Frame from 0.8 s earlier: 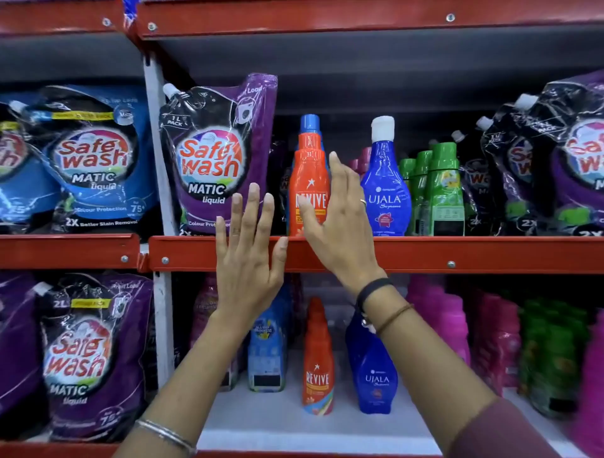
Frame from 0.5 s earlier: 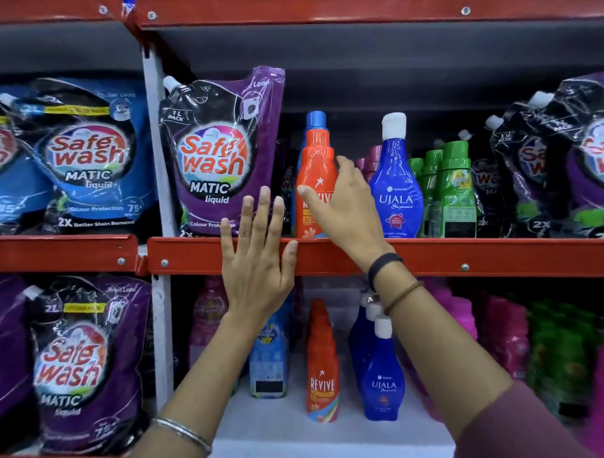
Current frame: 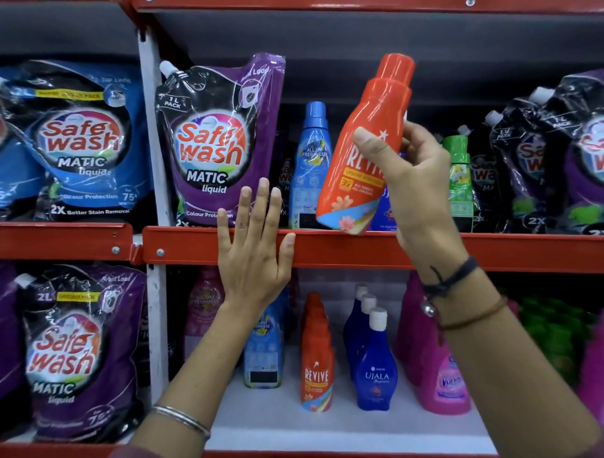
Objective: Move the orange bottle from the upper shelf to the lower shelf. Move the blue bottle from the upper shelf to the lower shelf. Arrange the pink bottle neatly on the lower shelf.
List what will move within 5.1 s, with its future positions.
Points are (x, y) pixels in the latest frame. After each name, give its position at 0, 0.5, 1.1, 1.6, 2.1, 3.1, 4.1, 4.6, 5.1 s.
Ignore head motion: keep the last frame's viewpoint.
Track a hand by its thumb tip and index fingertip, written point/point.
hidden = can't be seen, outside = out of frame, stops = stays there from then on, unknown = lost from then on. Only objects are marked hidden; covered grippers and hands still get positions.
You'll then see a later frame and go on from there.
orange Revive bottle: (366, 149) (335, 337) (318, 390) (318, 394) (323, 387) stops
blue Ujala bottle: (385, 212) (385, 212) (385, 212) (385, 212) (385, 212) (451, 245) (389, 387) stops
left hand: (288, 227)/(271, 188) (288, 229)/(273, 190) (288, 228)/(276, 190) (288, 229)/(276, 191) (287, 229)/(274, 190) (287, 231)/(274, 191) (287, 231)/(274, 191) (329, 330)/(316, 288) (364, 409)/(352, 368)
right hand: (357, 135)/(370, 126) (323, 330)/(343, 296) (307, 392)/(324, 357) (313, 396)/(332, 359) (408, 173)/(425, 159) (455, 231)/(443, 208) (383, 384)/(391, 360) (406, 394)/(414, 364) (576, 401)/outside

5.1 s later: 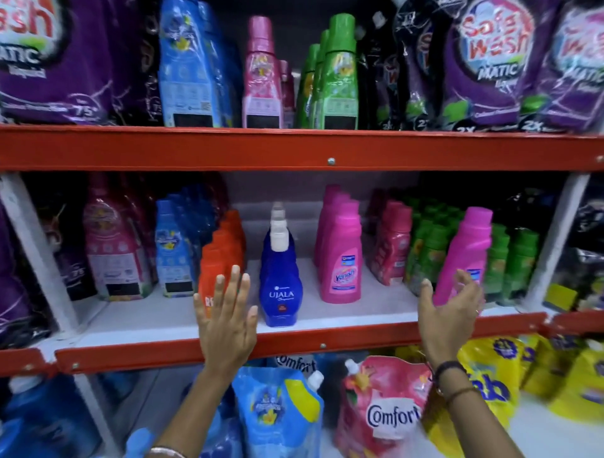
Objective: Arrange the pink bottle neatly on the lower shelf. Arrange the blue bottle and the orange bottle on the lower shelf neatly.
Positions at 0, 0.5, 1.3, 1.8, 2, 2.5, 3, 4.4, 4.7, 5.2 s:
pink Vanish bottle: (465, 257) (467, 260) (357, 259) (345, 265) (347, 266) (353, 266) (356, 266) (350, 265) stops
left hand: (250, 301)/(241, 269) (251, 303)/(240, 271) (252, 306)/(240, 274) (256, 305)/(244, 273) (269, 314)/(257, 278) (331, 271)/(327, 275) (322, 269)/(330, 269) (261, 283)/(266, 267) (262, 284)/(264, 268) (175, 289)/(185, 272)
right hand: (427, 281)/(454, 273) (436, 281)/(482, 278) (331, 278)/(379, 257) (324, 281)/(369, 270) (328, 282)/(371, 271) (399, 273)/(371, 272) (398, 278)/(368, 276) (317, 281)/(292, 279) (312, 281)/(290, 281) (236, 298)/(238, 282)

